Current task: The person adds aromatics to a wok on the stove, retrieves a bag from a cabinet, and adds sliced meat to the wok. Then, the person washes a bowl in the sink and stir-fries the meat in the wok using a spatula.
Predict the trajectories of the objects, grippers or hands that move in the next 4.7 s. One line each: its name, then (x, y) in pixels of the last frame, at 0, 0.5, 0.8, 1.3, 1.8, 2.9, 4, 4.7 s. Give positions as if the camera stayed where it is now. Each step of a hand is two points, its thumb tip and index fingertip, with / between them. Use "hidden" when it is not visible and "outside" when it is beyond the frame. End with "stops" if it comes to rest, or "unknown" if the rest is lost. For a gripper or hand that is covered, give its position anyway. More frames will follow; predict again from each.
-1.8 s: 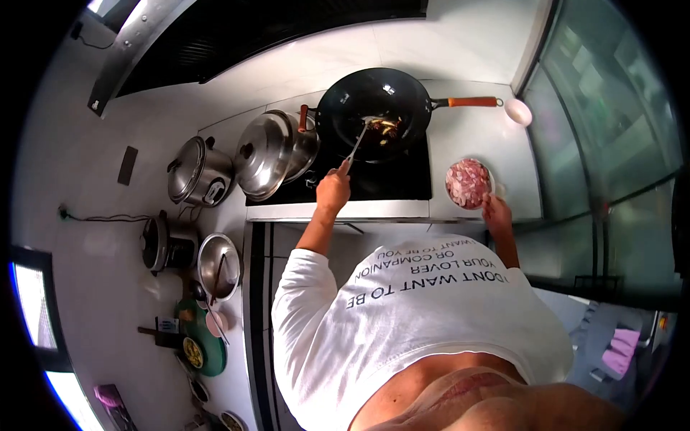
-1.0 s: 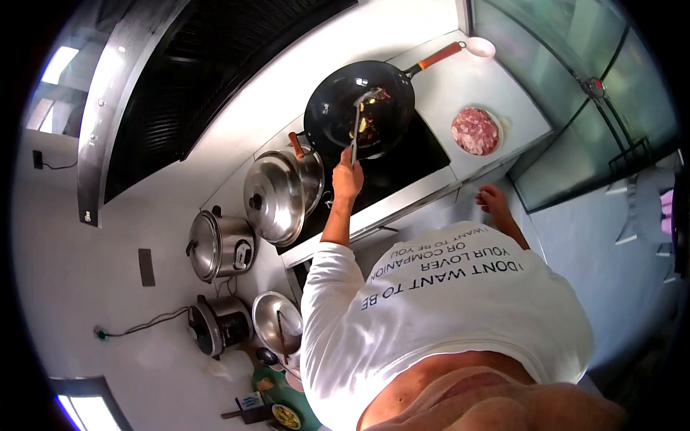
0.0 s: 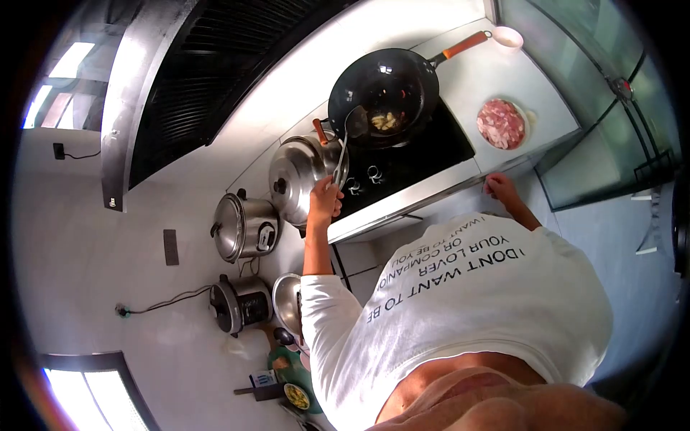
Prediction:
long metal spatula: (344, 148) (386, 131) (358, 130) (374, 138) (383, 137) (375, 149) (345, 161) (335, 164)
white bowl with green motif: (502, 124) (502, 124) (502, 124) (502, 124) (502, 124) (504, 124) (396, 89) (364, 72)
sliced meat: (500, 124) (500, 124) (500, 124) (500, 124) (500, 124) (500, 125) (410, 85) (399, 100)
chopped aromatics: (386, 121) (417, 111) (398, 108) (400, 114) (393, 115) (393, 112) (385, 122) (385, 122)
left hand: (335, 186)/(333, 176) (363, 165)/(371, 162) (345, 171)/(346, 163) (358, 164)/(362, 163) (364, 178)/(368, 167) (369, 203)/(363, 186) (349, 210)/(341, 196) (339, 206)/(333, 193)
right hand: (489, 181)/(487, 181) (505, 187)/(502, 184) (502, 184)/(500, 182) (493, 185)/(491, 182) (493, 186)/(491, 183) (515, 144)/(514, 139) (402, 74)/(397, 64) (373, 52)/(360, 47)

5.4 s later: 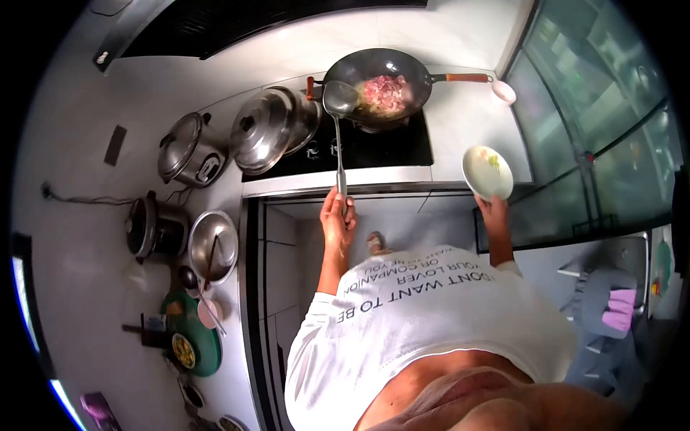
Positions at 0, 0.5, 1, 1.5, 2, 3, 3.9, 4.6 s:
long metal spatula: (339, 145) (364, 195) (346, 311) (320, 321) (372, 231) (402, 116) (350, 129) (374, 129)
white bowl with green motif: (487, 173) (484, 290) (482, 343) (455, 299) (508, 213) (514, 157) stops
left hand: (339, 195)/(341, 186) (348, 242)/(356, 252) (329, 347)/(339, 355) (313, 362)/(322, 370) (366, 296)/(379, 279) (408, 158)/(397, 143) (349, 163)/(342, 153) (356, 158)/(359, 142)
right hand: (493, 195)/(490, 185) (477, 310)/(484, 300) (480, 359)/(486, 346) (460, 319)/(464, 305) (506, 234)/(506, 225) (521, 183)/(512, 184) (475, 224)/(473, 225) (468, 240)/(465, 239)

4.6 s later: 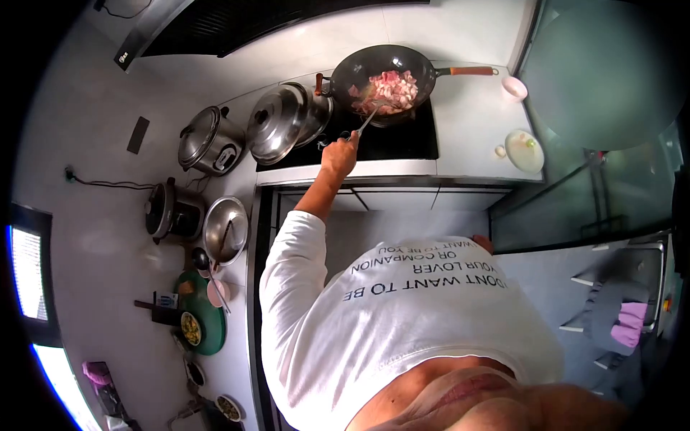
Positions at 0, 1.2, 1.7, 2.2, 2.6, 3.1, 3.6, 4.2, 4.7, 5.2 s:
long metal spatula: (368, 120) (354, 94) (357, 103) (355, 108) (347, 84) (373, 80) (335, 87) (356, 81) (364, 95) (350, 87)
sliced meat: (389, 92) (387, 92) (388, 87) (389, 83) (392, 80) (403, 81) (392, 92) (399, 94) (399, 89) (385, 82)
left hand: (349, 148)/(353, 133) (343, 124)/(344, 109) (337, 129)/(340, 114) (326, 132)/(332, 119) (326, 111)/(330, 97) (358, 94)/(359, 96) (312, 91)/(309, 96) (333, 103)/(333, 93) (345, 97)/(342, 100) (339, 104)/(337, 99)
right hand: (473, 236)/(471, 235) (474, 223)/(472, 220) (444, 208)/(443, 205) (462, 213)/(460, 210) (468, 209)/(468, 207) (470, 228)/(470, 225) (466, 215)/(466, 213) (473, 226)/(472, 223) (479, 231)/(479, 229) (475, 221)/(474, 218)

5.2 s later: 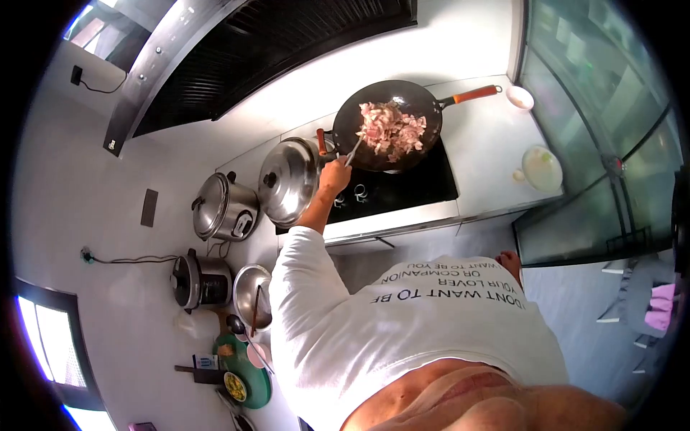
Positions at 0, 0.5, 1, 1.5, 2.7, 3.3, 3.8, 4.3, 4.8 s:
long metal spatula: (357, 145) (356, 135) (363, 154) (366, 137) (381, 128) (377, 157) (379, 180) (379, 180) hidden
white bowl with green motif: (542, 168) (542, 168) (542, 168) (542, 168) (542, 168) (542, 168) (541, 167) (394, 302) outside
left hand: (348, 167)/(346, 161) (349, 154)/(347, 145) (348, 175)/(354, 161) (359, 165)/(361, 155) (370, 155)/(375, 137) (368, 198)/(367, 176) (392, 256)/(389, 245) (379, 396)/(376, 390) outside
right hand: (502, 255)/(501, 251) (497, 243)/(495, 240) (495, 241)/(493, 240) (500, 256)/(498, 253) (495, 244)/(494, 243) (534, 204)/(531, 206) (539, 193)/(539, 192) (415, 316)/(413, 308) outside

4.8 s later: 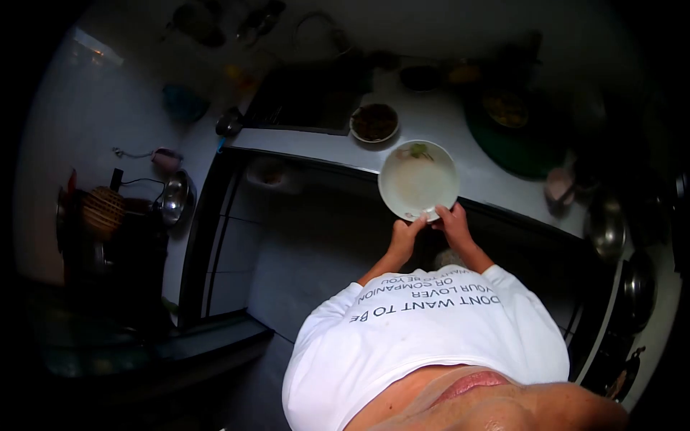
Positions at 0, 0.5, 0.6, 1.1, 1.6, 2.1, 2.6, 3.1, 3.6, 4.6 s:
white bowl with green motif: (418, 181) (299, 107) (289, 95) (295, 66) (299, 71) (314, 80) (317, 70) (305, 73) stops
left hand: (423, 221)/(424, 211) (310, 133)/(309, 130) (298, 118)/(298, 116) (295, 82)/(297, 80) (298, 86)/(300, 84) (304, 93)/(311, 94) (295, 99)/(297, 102) (298, 89)/(301, 92) (294, 81)/(298, 79) (294, 87)/(296, 84)
right hand: (440, 204)/(436, 202) (367, 70)/(365, 74) (357, 59)/(358, 61) (369, 75)/(372, 74) (333, 81)/(335, 85) (328, 82)/(333, 86) (332, 73)/(334, 68) (315, 74)/(319, 74) (316, 95)/(320, 87) (337, 92)/(338, 91)

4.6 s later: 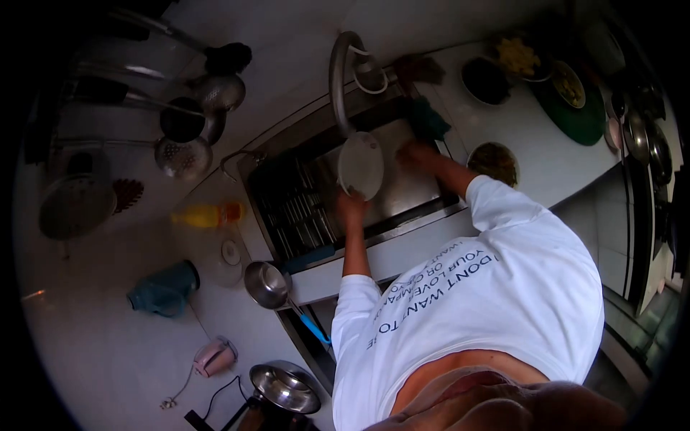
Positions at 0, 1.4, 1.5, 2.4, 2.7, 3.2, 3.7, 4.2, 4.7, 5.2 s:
white bowl with green motif: (360, 166) (418, 186) (448, 163) (550, 141) (551, 143) (551, 143) (551, 143) (551, 143) (551, 143) hidden
left hand: (354, 190)/(348, 181) (386, 226)/(358, 217) (408, 226)/(383, 216) (572, 213)/(573, 206) (602, 230)/(602, 226) (640, 252)/(642, 247) unknown
right hand: (402, 152)/(396, 149) (429, 158)/(420, 152) (464, 143)/(457, 137) (555, 154)/(545, 155) (596, 206)/(589, 204) (585, 333)/(583, 332) (598, 316)/(596, 315) (615, 305)/(615, 305) (630, 307)/(630, 306) (620, 304)/(620, 304)

